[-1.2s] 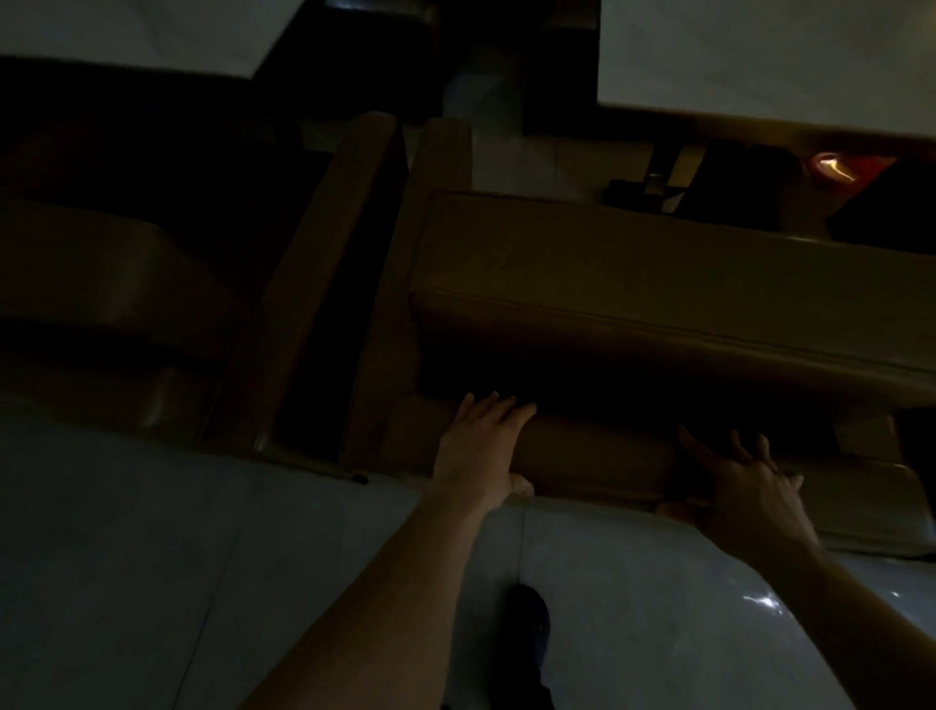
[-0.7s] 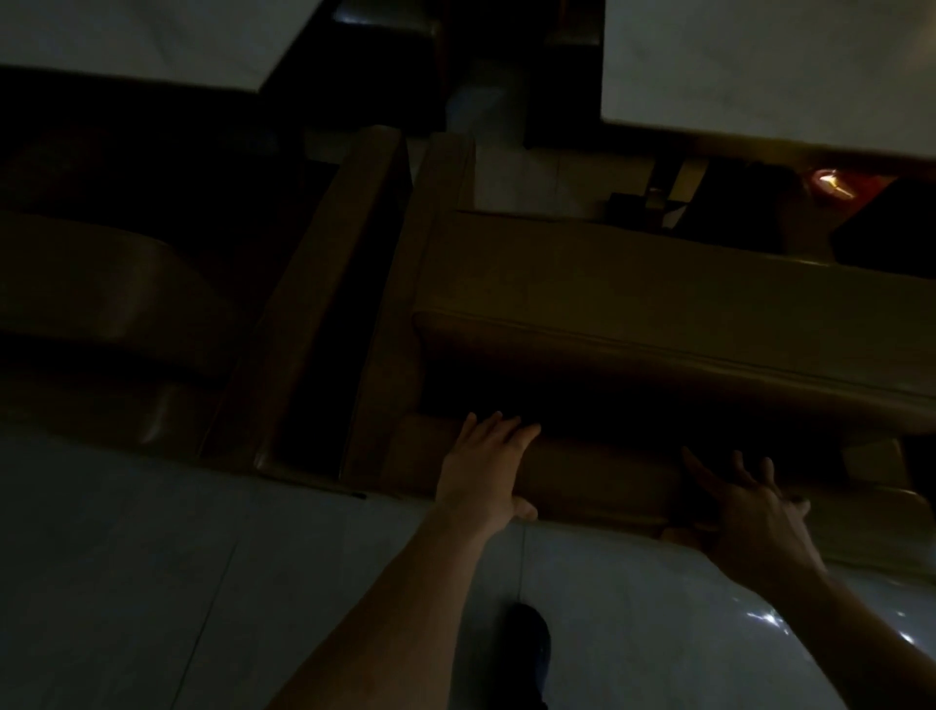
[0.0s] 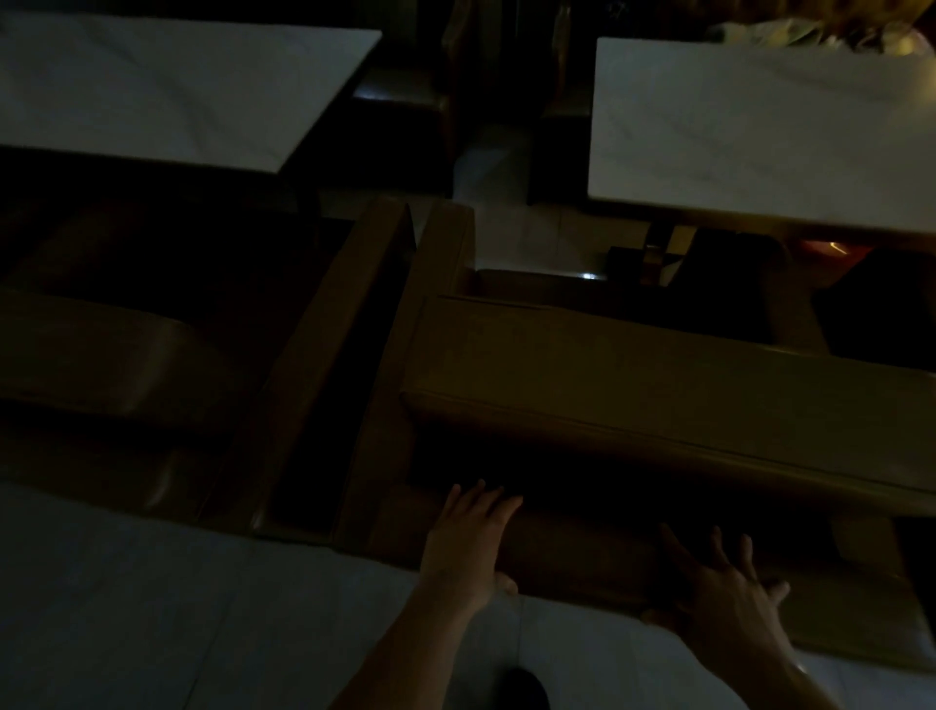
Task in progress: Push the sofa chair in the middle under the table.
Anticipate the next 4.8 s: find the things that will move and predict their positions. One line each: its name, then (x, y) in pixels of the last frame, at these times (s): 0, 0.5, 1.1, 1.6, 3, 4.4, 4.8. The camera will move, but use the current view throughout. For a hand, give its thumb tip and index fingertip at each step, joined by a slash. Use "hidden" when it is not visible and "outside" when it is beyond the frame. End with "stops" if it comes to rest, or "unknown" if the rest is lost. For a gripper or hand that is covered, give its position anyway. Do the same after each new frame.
brown leather sofa chair: (643, 417) (666, 433) stops
brown leather sofa chair: (899, 315) (899, 315) (899, 315) (899, 315) (899, 315) outside outside
left hand: (518, 577)/(522, 486) (523, 581)/(518, 492) (593, 656)/(582, 519) outside outside outside outside
right hand: (636, 606)/(663, 513) (658, 600)/(670, 511) (748, 692)/(764, 558) outside outside outside outside

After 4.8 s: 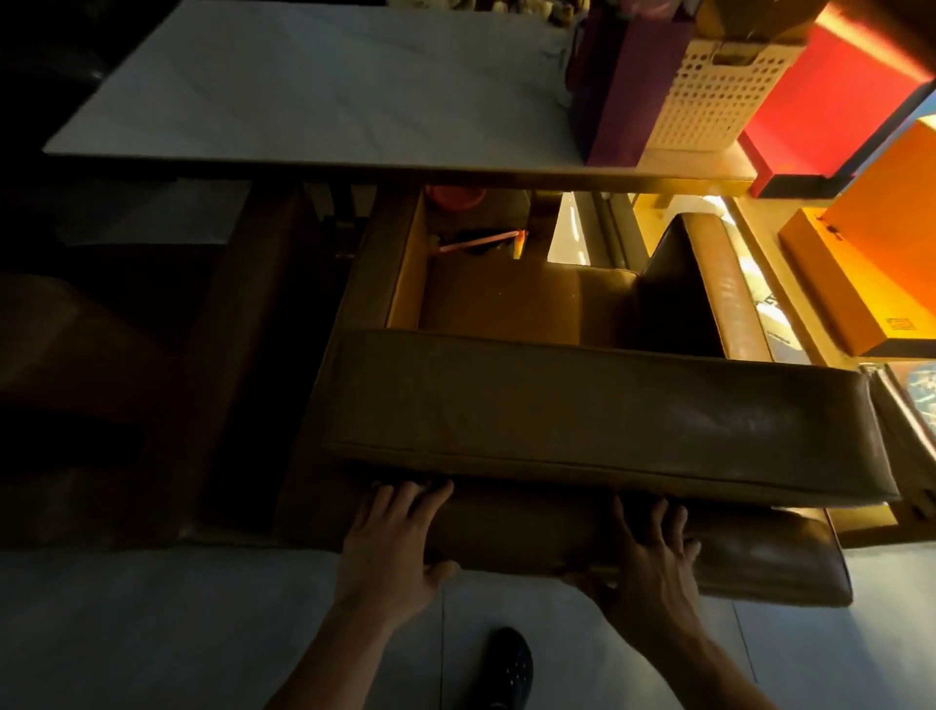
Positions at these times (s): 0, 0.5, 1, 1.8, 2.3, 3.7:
brown leather sofa chair: (585, 410) (542, 459) (545, 392) (536, 387) (538, 380) (517, 371)
left hand: (464, 571)/(447, 486) (425, 670)/(393, 580) (437, 539)/(410, 464) (448, 542)/(414, 469) (444, 526)/(415, 454) (379, 565)/(383, 494)
right hand: (559, 569)/(613, 490) (522, 662)/(574, 592) (535, 555)/(576, 486) (539, 527)/(581, 486) (536, 527)/(580, 477) (478, 568)/(524, 499)

